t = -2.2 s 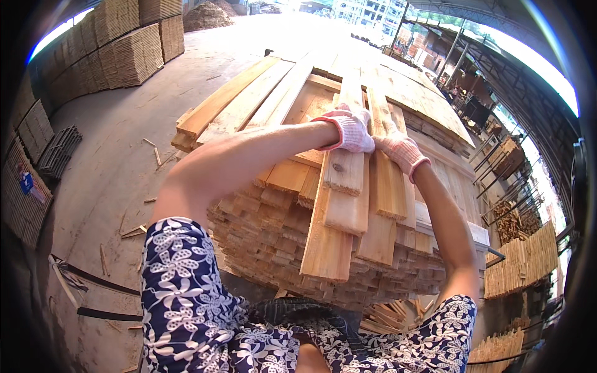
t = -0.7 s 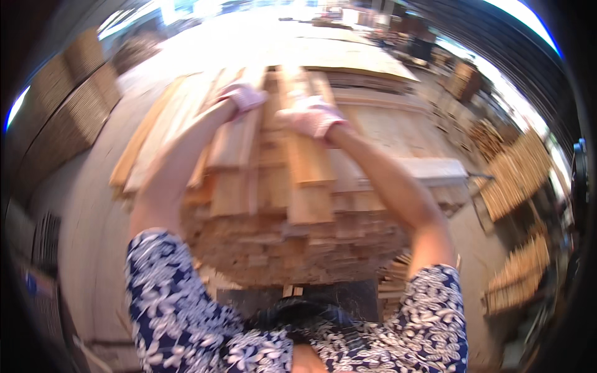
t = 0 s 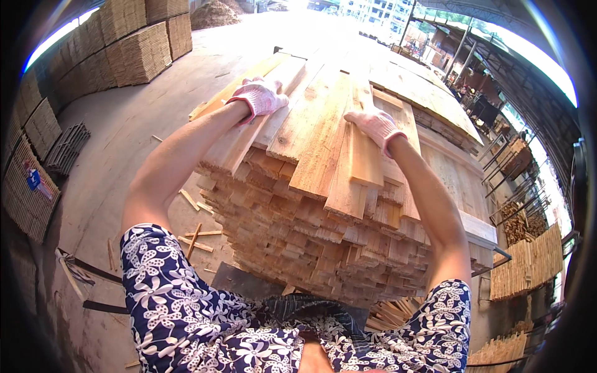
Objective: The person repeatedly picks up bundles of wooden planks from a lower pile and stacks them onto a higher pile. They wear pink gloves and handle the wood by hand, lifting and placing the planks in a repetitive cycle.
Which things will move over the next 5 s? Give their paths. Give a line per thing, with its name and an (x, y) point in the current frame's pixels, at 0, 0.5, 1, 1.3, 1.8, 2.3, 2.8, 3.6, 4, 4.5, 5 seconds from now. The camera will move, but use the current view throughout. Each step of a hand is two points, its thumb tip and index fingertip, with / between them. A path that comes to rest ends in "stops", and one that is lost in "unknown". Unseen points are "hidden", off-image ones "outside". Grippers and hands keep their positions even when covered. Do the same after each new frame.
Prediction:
large bundle of wooden planks: (312, 126) (318, 126) (334, 140) (323, 121) (312, 117) (305, 115) (325, 120) hidden hidden hidden hidden
small bundle of wooden planks: (292, 295) (292, 295) (292, 295) (292, 295) (292, 295) (292, 295) (292, 295) (292, 295) (292, 295) (280, 322) (283, 322)
left hand: (283, 100)/(274, 91) (285, 92)/(278, 76) (413, 110)/(400, 110) (363, 235)/(368, 197) (348, 182)/(347, 153) (230, 103)/(218, 97) (225, 94)/(206, 76) (226, 271)/(218, 264) (285, 342)/(283, 343) (271, 326)/(262, 323) (287, 329)/(278, 332)
right hand: (354, 121)/(347, 118) (365, 123)/(371, 121) (413, 115)/(413, 105) (400, 135)/(399, 130) (413, 125)/(411, 121) (395, 148)/(403, 134) (399, 145)/(408, 133) (311, 300)/(308, 295) (321, 317)/(319, 319) (294, 321)/(298, 330) (282, 315)/(284, 320)

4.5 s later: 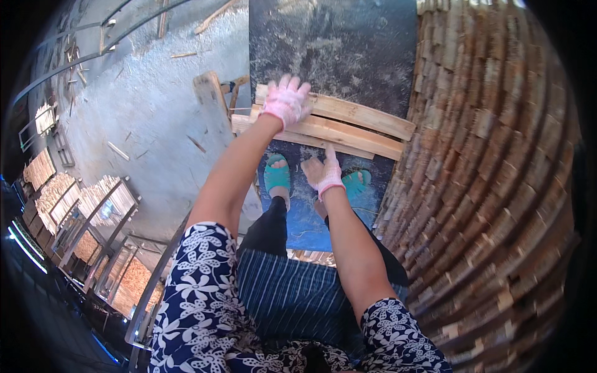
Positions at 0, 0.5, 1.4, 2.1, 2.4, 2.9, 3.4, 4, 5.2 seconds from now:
left hand: (308, 109)/(306, 86) (313, 148)/(297, 124) unknown
right hand: (330, 145)/(312, 153) (341, 127)/(328, 127) unknown

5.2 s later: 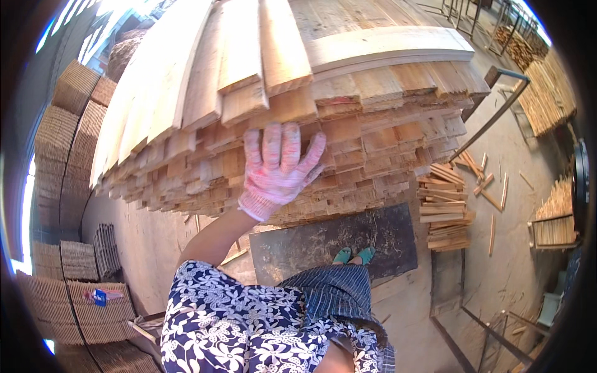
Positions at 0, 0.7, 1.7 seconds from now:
left hand: (316, 162)/(319, 135) (276, 134)/(269, 112) (370, 276)/(370, 271)
right hand: (400, 311)/(403, 306) (380, 305)/(381, 302) (390, 329)/(390, 326)

